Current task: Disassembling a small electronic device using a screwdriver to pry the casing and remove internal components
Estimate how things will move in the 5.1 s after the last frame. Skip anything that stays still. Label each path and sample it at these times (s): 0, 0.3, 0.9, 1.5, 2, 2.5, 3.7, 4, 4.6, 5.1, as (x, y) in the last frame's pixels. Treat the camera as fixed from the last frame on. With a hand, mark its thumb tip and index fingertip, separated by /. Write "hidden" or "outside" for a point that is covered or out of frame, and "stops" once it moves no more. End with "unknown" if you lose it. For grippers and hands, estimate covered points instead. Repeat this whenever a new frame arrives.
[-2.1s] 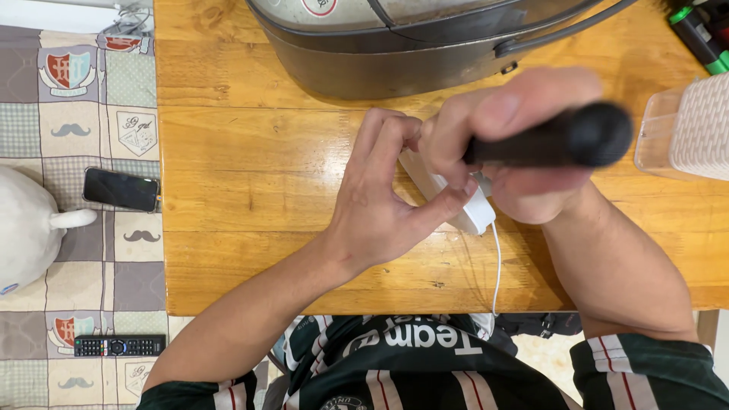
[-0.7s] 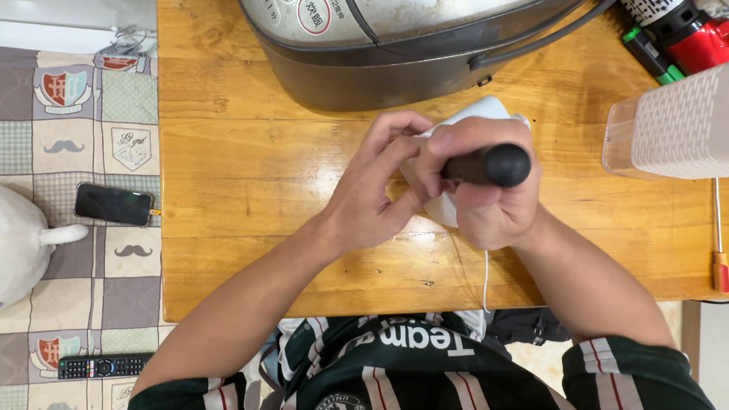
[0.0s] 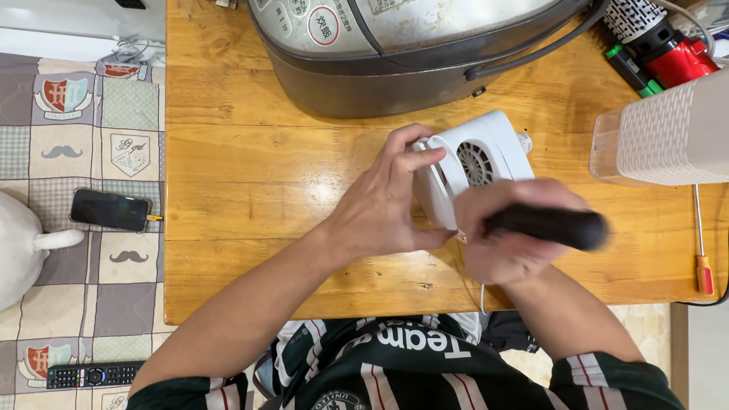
white square plastic cover: (431, 190) (432, 186) (432, 184) (435, 185) (434, 183) (422, 178) (427, 181) (427, 180) (425, 169) (422, 168)
black screwdriver handle: (544, 224) (560, 294) (476, 327) (463, 312) (504, 341) (481, 333) (594, 370) (511, 341) (490, 330) (464, 324)
metal screwdriver shaft: hidden hidden (449, 235) (456, 236) (463, 236) (451, 229) (565, 249) (482, 258) (453, 254) (439, 251)
left hand: (451, 237)/(439, 152) (449, 235)/(437, 147) (437, 232)/(441, 148) (444, 240)/(444, 150) (463, 219)/(421, 139) (438, 170)/(403, 144) (436, 180)/(416, 132) (444, 232)/(440, 138) (444, 220)/(439, 110) (447, 205)/(427, 99)
right hand: (542, 249)/(519, 199) (550, 312)/(536, 267) (440, 306)/(441, 284) (429, 280)/(429, 266) (462, 314)/(462, 297) (444, 305)/(441, 286) (591, 351)/(559, 295) (475, 307)/(503, 311) (451, 294)/(477, 296) (435, 284)/(454, 293)

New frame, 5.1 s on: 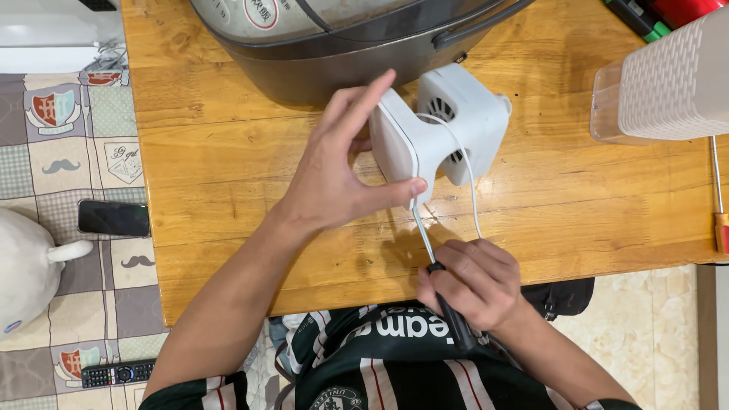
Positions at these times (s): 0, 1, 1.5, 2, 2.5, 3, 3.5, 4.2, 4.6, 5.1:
white plastic device body with fan grille and cord: (444, 131) (441, 134) (440, 133) (450, 134) (455, 133) (456, 128) stops
white square plastic cover: (392, 149) (388, 155) (394, 163) (405, 161) (407, 156) (409, 150) (408, 152) (411, 151) (416, 152) (397, 149)
black screwdriver handle: (451, 307) (433, 283) (437, 281) (438, 277) (436, 273) (450, 285) (445, 273) (436, 249) (439, 237) (441, 231)
metal screwdriver shaft: (423, 233) (407, 222) (415, 220) (419, 222) (417, 216) (428, 223) (427, 218) hidden hidden (417, 202)
left hand: (422, 186)/(391, 73) (399, 144)/(392, 99) (399, 149)/(392, 92) (419, 206)/(412, 91) (410, 207)/(418, 95) (424, 205)/(401, 105) (423, 211)/(396, 108) (422, 206)/(408, 122) (429, 210)/(409, 121) (417, 204)/(397, 104)
right hand: (421, 268)/(440, 276) (407, 244)/(412, 256) (410, 241)/(418, 248) (414, 238)/(423, 239) (413, 237)/(421, 237) (420, 246)/(434, 249) (417, 239)/(430, 242) (423, 312)/(412, 228) (423, 239)/(439, 212) (426, 238)/(433, 213)

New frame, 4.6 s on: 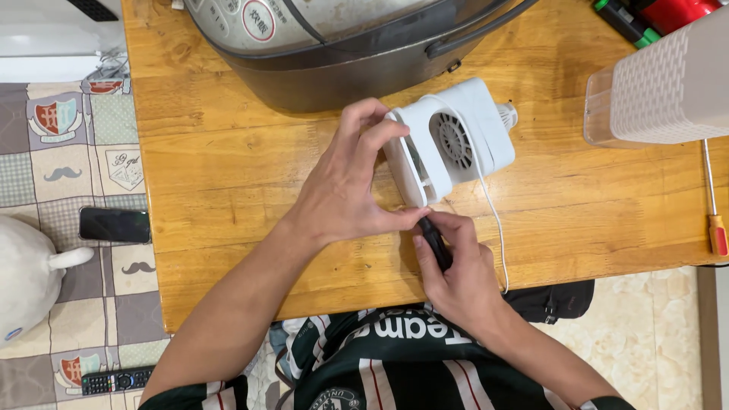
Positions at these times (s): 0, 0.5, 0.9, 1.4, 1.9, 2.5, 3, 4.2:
white plastic device body with fan grille and cord: (456, 138) (454, 136) (447, 139) (438, 137) (440, 161) (445, 163) (444, 162) (473, 166)
white square plastic cover: (403, 163) (385, 160) (299, 182) (263, 186) stops
black screwdriver handle: (435, 243) (437, 237) (533, 248) (467, 190) (567, 178) (541, 165) (558, 155) (630, 180)
metal screwdriver shaft: hidden (413, 209) (525, 209) (432, 155) (585, 102) (442, 154) (465, 147) (535, 163)
left hand: (424, 217)/(402, 131) (412, 211)/(390, 114) (319, 227)/(318, 158) (399, 227)/(377, 115) (422, 235)/(405, 137) (424, 230)/(398, 145) (430, 235)/(403, 147) (535, 136)/(533, 121)
right hand: (419, 245)/(435, 218) (422, 244)/(429, 219) (484, 236)/(510, 251) (439, 176)/(456, 178) (507, 178)/(545, 198) (514, 181)/(512, 140) (531, 175)/(531, 136) (628, 234)/(586, 126)

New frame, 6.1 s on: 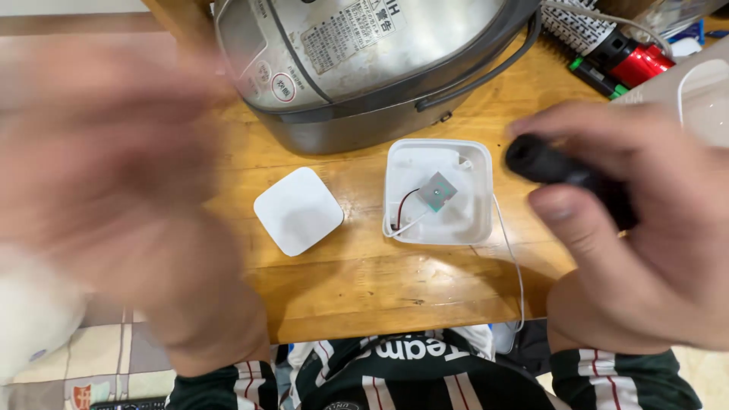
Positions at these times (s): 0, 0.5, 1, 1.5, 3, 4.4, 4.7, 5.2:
black screwdriver handle: (569, 174) (615, 142) (619, 123) (609, 123) (530, 181) (509, 179) (519, 177) (520, 186)
metal screwdriver shaft: hidden (454, 136) (409, 131) (482, 145) (479, 181) (456, 177) (454, 163) (452, 144)
left hand: (280, 82)/(306, 114) (435, 110)/(458, 107) (410, 124)/(472, 99) (414, 137)/(461, 135) (462, 187)/(427, 228) (384, 191)/(410, 223) (428, 159)/(425, 223) (449, 162)/(438, 199)
right hand: (540, 203)/(534, 136) (570, 160)/(569, 98) (567, 147)/(575, 87) (570, 130)/(593, 98) (520, 195)/(507, 153) (491, 198)/(489, 152) (489, 195)/(490, 149) (475, 197)/(480, 164)

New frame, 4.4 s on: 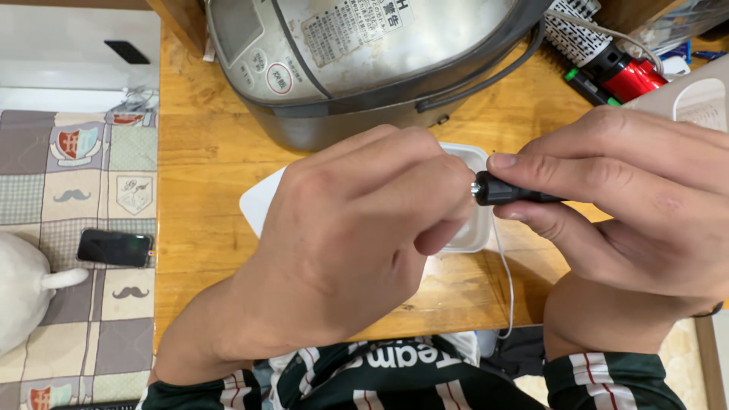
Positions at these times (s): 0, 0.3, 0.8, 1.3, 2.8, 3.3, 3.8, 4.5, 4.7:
white plastic device body with fan grille and cord: (461, 199) (461, 199) (461, 199) (461, 199) (461, 199) (461, 199) (444, 198) (451, 201) (452, 202)
black screwdriver handle: (518, 190) (530, 190) (532, 199) (584, 171) (515, 202) (483, 226) (621, 161) (544, 176) (541, 185)
metal screwdriver shaft: (473, 188) (469, 172) (463, 152) (459, 135) (403, 207) (386, 247) (529, 160) (460, 193) (461, 194)
left hand: (392, 198)/(422, 235) (444, 167)/(439, 236) (470, 173)/(454, 211) (291, 33)/(264, 61) (463, 142)/(423, 114) (451, 173)/(441, 147) (431, 199)/(446, 191) (426, 193)/(424, 203) (431, 195)/(423, 206)
right hand: (499, 209)/(500, 162) (498, 206)/(501, 159) (484, 208)/(491, 174) (537, 191)/(545, 129) (515, 209)/(509, 161) (511, 238)/(493, 204) (583, 179)/(610, 131) (553, 177)/(591, 124) (548, 181)/(585, 127)

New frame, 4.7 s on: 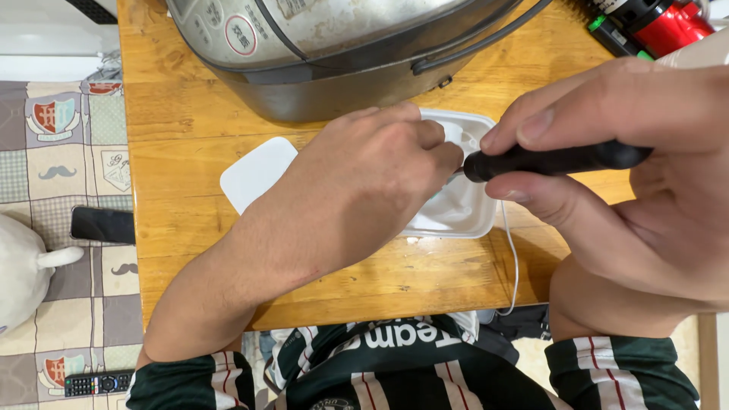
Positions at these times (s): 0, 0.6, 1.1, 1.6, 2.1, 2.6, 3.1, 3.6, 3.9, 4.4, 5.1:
black screwdriver handle: (556, 159) (547, 154) (548, 154) (546, 152) (547, 154) (513, 140) (518, 144) (510, 162) (517, 149) (519, 155) (517, 156)
metal screwdriver shaft: (457, 172) (454, 163) (452, 161) (450, 162) (446, 163) (442, 165) (438, 166) (430, 171) (436, 167) hidden hidden
left hand: (424, 171)/(416, 183) (411, 175)/(419, 190) (404, 175)/(423, 186) (405, 177)/(427, 184) (407, 174)/(428, 190) (397, 175)/(418, 184) (414, 190)/(433, 164) (421, 196)/(421, 176) (425, 200)/(425, 172) (440, 201)/(439, 165) (448, 206)/(418, 174)
right hand: (565, 154)/(620, 84) (558, 153)/(612, 80) (543, 151)/(588, 77) (535, 148)/(578, 68) (524, 154)/(562, 73) (505, 149)/(534, 66) (515, 160)/(560, 84) (503, 180)/(533, 119) (507, 170)/(535, 110) (494, 171)/(511, 118) (504, 204)/(516, 162)

